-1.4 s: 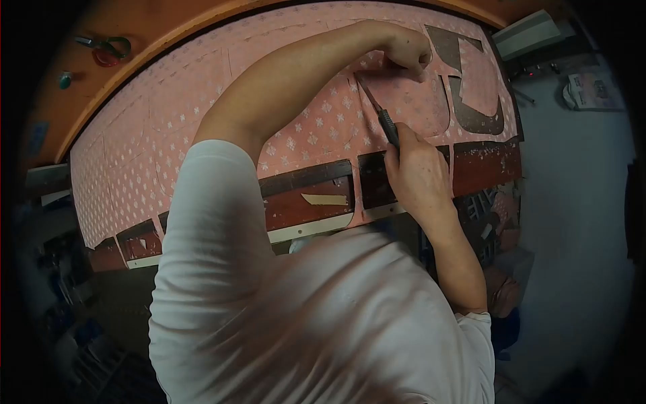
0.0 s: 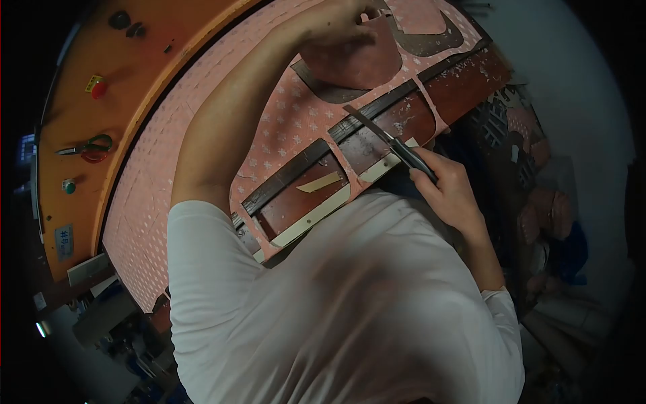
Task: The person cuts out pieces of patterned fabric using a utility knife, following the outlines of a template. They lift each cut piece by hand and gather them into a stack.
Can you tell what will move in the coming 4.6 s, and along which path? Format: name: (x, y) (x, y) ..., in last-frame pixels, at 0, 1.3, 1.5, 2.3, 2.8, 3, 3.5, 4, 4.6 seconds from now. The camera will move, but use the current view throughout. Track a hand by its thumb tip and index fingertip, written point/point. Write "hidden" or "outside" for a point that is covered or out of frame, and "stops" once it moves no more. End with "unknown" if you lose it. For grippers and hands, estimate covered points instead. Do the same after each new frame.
utility knife: (393, 143) (429, 120) (423, 116) (473, 110) (481, 95) (471, 82) (464, 53) outside outside
pink patterned fabric piece: (353, 59) (371, 56) (370, 54) outside (410, 1) stops
pink patterned fabric piece: hidden hidden hidden hidden (317, 21) (317, 21) (310, 24) (311, 16) (311, 7)
left hand: (376, 29)/(378, 13) (375, 53)/(395, 27) (379, 51)/(393, 23) outside (309, 19)/(294, 14) (299, 23)/(280, 16) (303, 7)/(289, 8) outside outside
right hand: (417, 169)/(412, 148) (439, 123)/(432, 130) (430, 118)/(423, 127) (488, 125)/(473, 122) (495, 111)/(480, 105) (488, 99)/(473, 94) (481, 71)/(467, 64) outside (384, 0)/(386, 2)

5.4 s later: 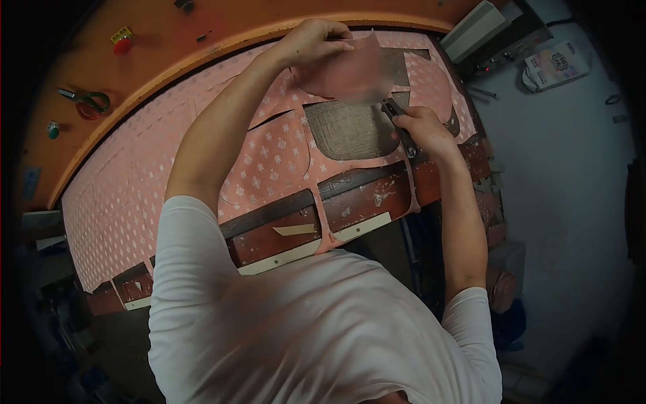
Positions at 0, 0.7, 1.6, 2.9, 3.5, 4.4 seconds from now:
utility knife: (394, 113) (368, 138) (322, 119) (396, 99) (406, 97) (496, 182)
pink patterned fabric piece: (345, 71) (334, 70) (331, 74) (355, 52) (355, 50) (428, 88)
left hand: (350, 50)/(346, 46) (341, 51)/(332, 45) (348, 54)/(350, 43) (372, 42)/(386, 33) (375, 38)/(385, 27) (417, 97)/(411, 79)
right hand: (397, 118)/(395, 126) (377, 158)/(381, 153) (330, 125)/(330, 114) (416, 117)/(411, 100) (429, 114)/(421, 96) (494, 191)/(498, 180)

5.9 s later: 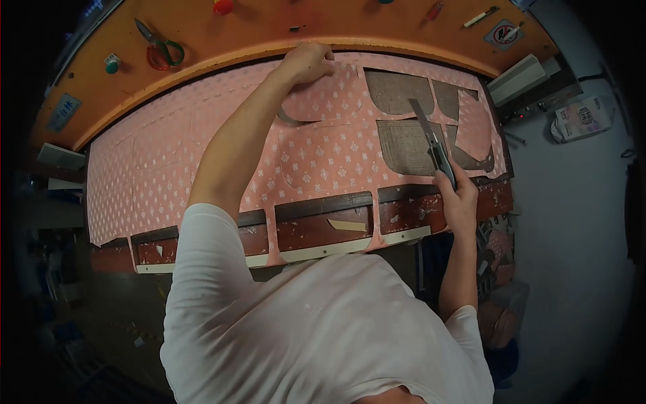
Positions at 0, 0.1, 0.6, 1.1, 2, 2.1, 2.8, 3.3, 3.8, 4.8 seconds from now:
utility knife: (434, 144) (421, 120) (391, 77) (393, 85) (383, 81) (391, 73) (375, 86) (374, 98) (372, 126) (333, 143)
pink patterned fabric piece: (321, 97) (322, 96) (337, 93) (345, 92) (336, 94) (333, 94) (330, 97) (329, 93) (326, 86) (320, 85)
right hand: (442, 172)/(442, 161) (429, 142)/(431, 129) (405, 90)/(402, 82) (406, 95)/(405, 97) (396, 90)/(399, 92) (404, 84)/(407, 87) (387, 98)/(389, 99) (385, 111)/(386, 110) (377, 127)/(371, 136) (337, 143)/(328, 157)

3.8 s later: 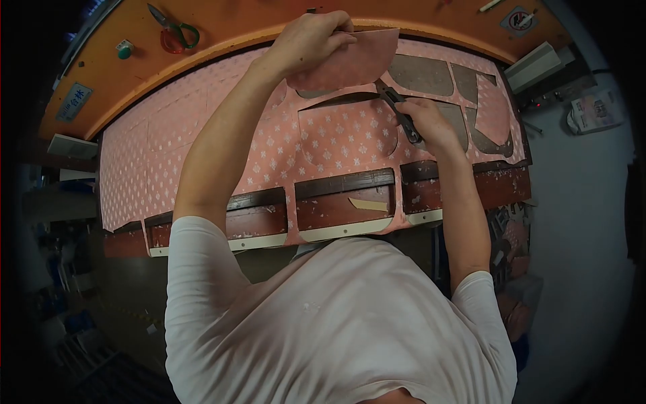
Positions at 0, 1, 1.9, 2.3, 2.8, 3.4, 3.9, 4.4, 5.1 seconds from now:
utility knife: (394, 103) (355, 117) (450, 164) (507, 203) (487, 172) (459, 159) (444, 154) (423, 123) (414, 131)
pink patterned fabric piece: (346, 63) (341, 62) (360, 81) (486, 99) (491, 111) stops
left hand: (351, 38)/(345, 31) (343, 41)/(338, 32) (388, 42)/(377, 42) (488, 79)/(473, 73) (338, 124)/(331, 118) (353, 121)/(339, 106) (355, 123)/(344, 108) (363, 113)/(348, 108) (365, 117)/(356, 110)
right hand: (398, 104)/(392, 113) (359, 118)/(350, 131) (450, 180)/(440, 175) (505, 217)/(498, 205) (488, 189)/(479, 186) (459, 179)/(450, 170) (445, 179)/(437, 173) (437, 144)/(439, 136) (422, 149)/(432, 150)

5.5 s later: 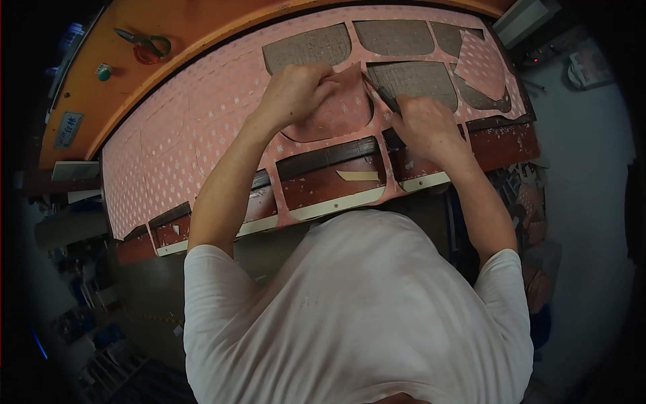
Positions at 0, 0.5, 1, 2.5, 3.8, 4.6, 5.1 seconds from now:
utility knife: (385, 96) (390, 107) (397, 127) (369, 161) (339, 173) (301, 185) (276, 182)
pink patterned fabric piece: (331, 109) (332, 111) (334, 100) (336, 104) (332, 104) (323, 94) (310, 82)
left hand: (334, 86)/(328, 79) (331, 87)/(324, 82) (324, 81)/(318, 74) (310, 100)/(313, 87) (301, 100)/(304, 89) (286, 96)/(290, 80) (283, 64)/(285, 49)
right hand: (392, 115)/(409, 112) (403, 126)/(413, 125) (410, 141)/(416, 138) (375, 168)/(365, 170) (341, 181)/(333, 186) (304, 199)/(299, 204) (285, 184)/(273, 187)

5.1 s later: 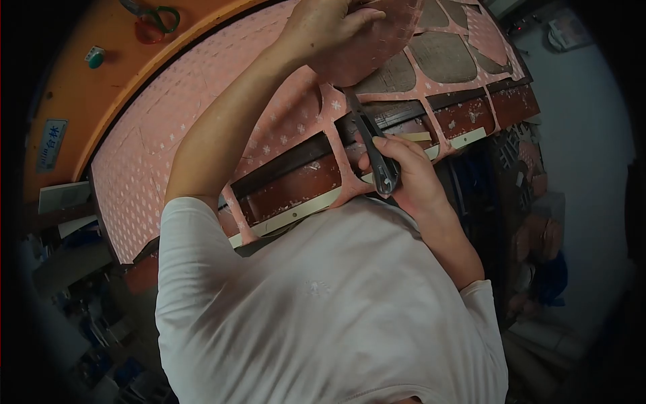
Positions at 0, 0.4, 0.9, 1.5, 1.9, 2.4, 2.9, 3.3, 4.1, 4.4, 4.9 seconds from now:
utility knife: (368, 136) (340, 127) (313, 106) (472, 139) (483, 122) (445, 94) (422, 105) (395, 84) (338, 41) (340, 39) (338, 58)
pink patterned fabric piece: (370, 42) (346, 45) (356, 28) (456, 28) (455, 40) stops
left hand: (383, 13)/(380, 1) outside outside outside (317, 17)/(310, 18) (265, 88)/(256, 82) (271, 94)/(258, 83) (265, 86)/(256, 78) (271, 88)/(262, 87) (273, 84)/(262, 84) (282, 82)/(269, 80)
right hand: (382, 137)/(364, 144) (353, 128)/(330, 132) (317, 113)/(302, 116) (471, 150)/(459, 142) (484, 135)/(471, 127) (453, 113)/(434, 104) (424, 130)/(411, 107) (401, 111)/(390, 101) (369, 39)/(349, 34) (368, 34)/(354, 34) (365, 61)/(364, 64)

